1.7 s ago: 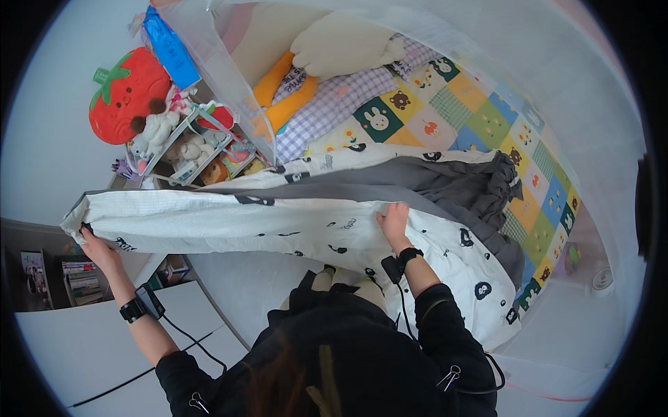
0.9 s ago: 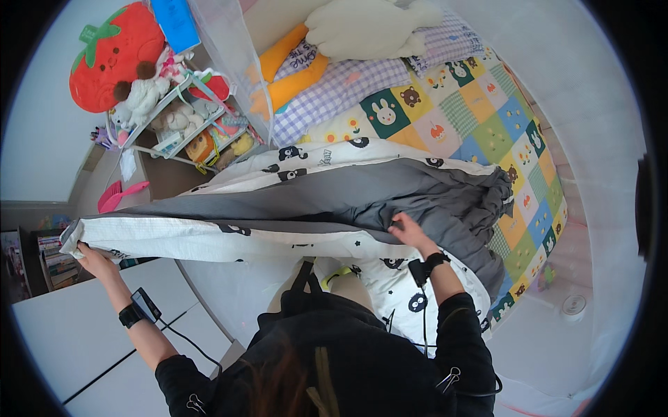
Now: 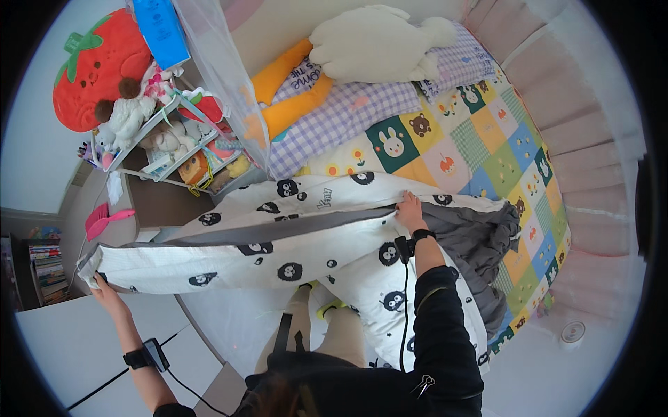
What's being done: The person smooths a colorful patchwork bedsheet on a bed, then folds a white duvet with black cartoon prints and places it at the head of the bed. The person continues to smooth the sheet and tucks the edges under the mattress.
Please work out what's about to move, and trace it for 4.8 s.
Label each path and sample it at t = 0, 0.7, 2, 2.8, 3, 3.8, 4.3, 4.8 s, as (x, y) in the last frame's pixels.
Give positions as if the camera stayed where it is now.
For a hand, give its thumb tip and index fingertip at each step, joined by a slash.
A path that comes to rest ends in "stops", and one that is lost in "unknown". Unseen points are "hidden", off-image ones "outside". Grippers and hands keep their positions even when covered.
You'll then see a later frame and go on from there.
white duvet with black cartoon prints: (339, 240) (394, 306) (474, 365) (437, 317) (435, 316) (488, 345) (446, 336) (406, 376)
left hand: (94, 273)/(93, 265) (111, 176)/(112, 168) (575, 297)/(584, 292) (327, 273)/(323, 261) (345, 283)/(343, 270) (478, 180)/(476, 173) (334, 252)/(338, 253) (245, 289)/(243, 289)
right hand: (395, 217)/(397, 210) (461, 355)/(464, 353) (455, 416)/outside (450, 395)/(448, 390) (432, 392)/(435, 389) outside (454, 402)/(460, 394) outside/(447, 416)

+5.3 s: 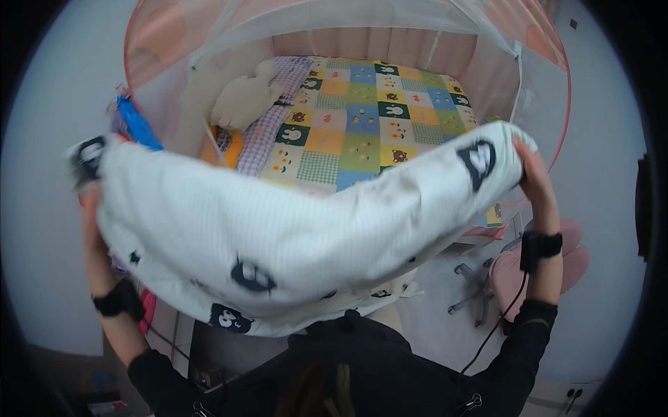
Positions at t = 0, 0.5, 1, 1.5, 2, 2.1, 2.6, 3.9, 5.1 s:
white duvet with black cartoon prints: (303, 245) (361, 198) (384, 197) (386, 199) (373, 203) (391, 210) (419, 216) (485, 219) (387, 212)
left hand: (99, 194)/(111, 177) (144, 150)/(160, 149) (204, 140)/(217, 144) (179, 127)/(191, 129) (216, 152)/(227, 157) (245, 183)/(248, 187) (261, 190)/(261, 197) (383, 273)/(377, 276) (200, 187)/(201, 192)
right hand: (512, 140)/(502, 136) (533, 123)/(518, 120) (527, 171)/(518, 166) (545, 153)/(537, 155) (563, 146)/(554, 149) (565, 144)/(555, 148) (589, 107)/(578, 111) (600, 99)/(590, 104) (571, 147)/(564, 145)

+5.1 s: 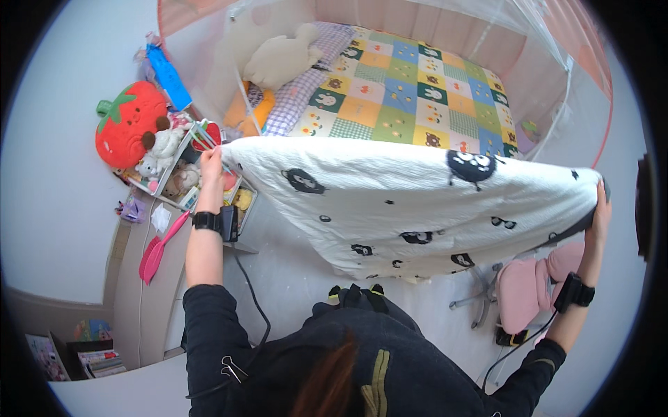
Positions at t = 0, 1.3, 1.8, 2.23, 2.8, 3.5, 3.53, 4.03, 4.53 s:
white duvet with black cartoon prints: (407, 203) (490, 202) (546, 257) (486, 226) (447, 200) (408, 224) (410, 222) (360, 268) (413, 48)
left hand: (220, 146)/(220, 151) (339, 197)/(338, 208) (436, 181)/(424, 187) (317, 87)/(326, 94) (208, 90)/(225, 91) (178, 116)/(192, 110) (175, 111)/(190, 104) (150, 122)/(163, 117) outside
right hand: (602, 182)/(595, 178) (613, 94)/(602, 86) unknown

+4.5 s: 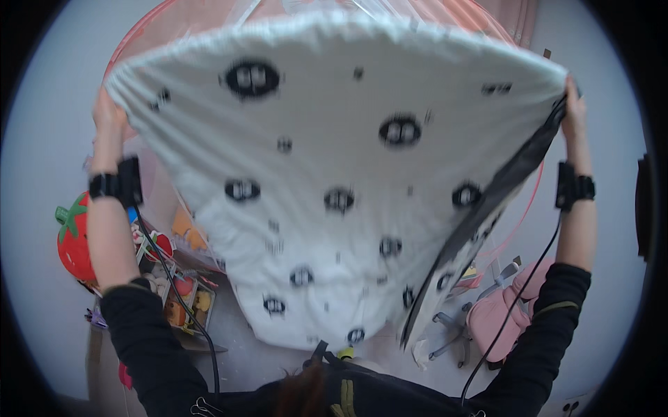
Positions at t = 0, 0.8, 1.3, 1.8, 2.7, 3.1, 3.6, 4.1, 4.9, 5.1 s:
white duvet with black cartoon prints: (334, 172) (321, 257) (324, 226) (326, 226) (320, 204) (324, 215) (322, 218) (347, 184) (371, 208) (383, 191)
left hand: (107, 84)/(117, 76) (171, 284)/(176, 280) (199, 237)/(205, 237) (237, 258)/(221, 266) (215, 213)/(219, 215) (262, 234)/(250, 237) (236, 237)/(239, 245) (339, 190)/(327, 183) (329, 232)/(321, 235) (338, 208)/(334, 210)
right hand: (568, 76)/(557, 76) (475, 285)/(473, 282) (448, 238)/(447, 240) (410, 252)/(425, 251) (433, 211)/(431, 214) (376, 232)/(390, 225) (405, 236)/(402, 245) (403, 232)/(415, 240) (395, 228)/(397, 226) (401, 212)/(397, 213)

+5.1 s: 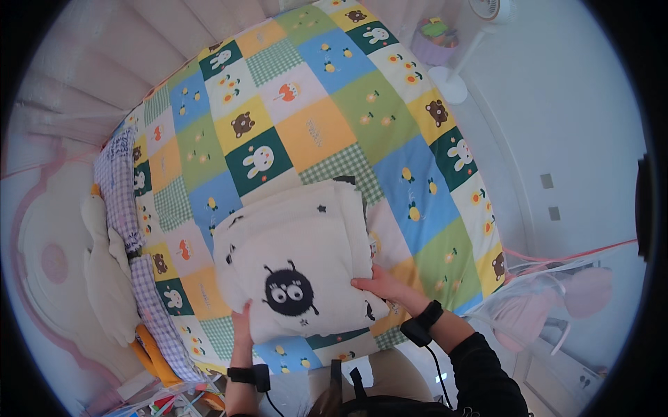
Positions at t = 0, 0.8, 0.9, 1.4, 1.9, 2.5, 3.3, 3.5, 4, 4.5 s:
white duvet with black cartoon prints: (297, 259) (364, 17) (364, 17) (364, 17) (358, 18) (359, 16) (359, 14) (362, 11) (358, 19) (357, 48)
left hand: (248, 301)/(246, 294) (331, 175)/(293, 172) (334, 183)/(293, 176) (332, 187)/(291, 181) (335, 190)/(293, 186) (334, 188)/(293, 185) (335, 187)/(295, 184) (336, 187)/(295, 184) (333, 189)/(294, 184) (329, 188)/(290, 182)
right hand: (353, 284)/(348, 267) (361, 87)/(381, 77) (357, 111)/(376, 96) (346, 54)/(365, 38) (371, 30)/(373, 21) (370, 28)/(371, 26) (360, 51)/(365, 33) (366, 46)/(366, 32) (361, 36)/(363, 34) (396, 124)/(407, 106)

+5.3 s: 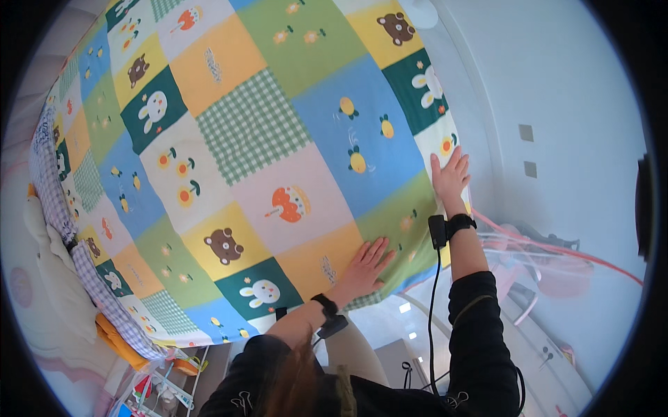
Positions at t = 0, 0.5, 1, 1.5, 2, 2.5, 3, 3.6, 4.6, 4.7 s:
colorful patchwork bedsheet: (250, 162) (254, 164) (254, 164) (254, 161) (247, 152) (246, 132) (291, 103) (285, 90) (255, 195) (253, 182)
left hand: (384, 281)/(389, 249) (317, 281)/(294, 250) (290, 265)/(268, 239) (320, 312)/(330, 292) (269, 187)/(224, 163) (262, 198)/(219, 174) outside (322, 54)/(317, 54) (348, 308)/(361, 284) (320, 264)/(322, 237)
right hand: (432, 156)/(460, 148) (443, 223)/(468, 218) (456, 234)/(458, 235) (350, 190)/(373, 173) (386, 252)/(417, 247) (418, 111)/(446, 107) (417, 118)/(443, 114) (416, 116)/(442, 111) (390, 224)/(425, 207) (391, 233)/(426, 220)

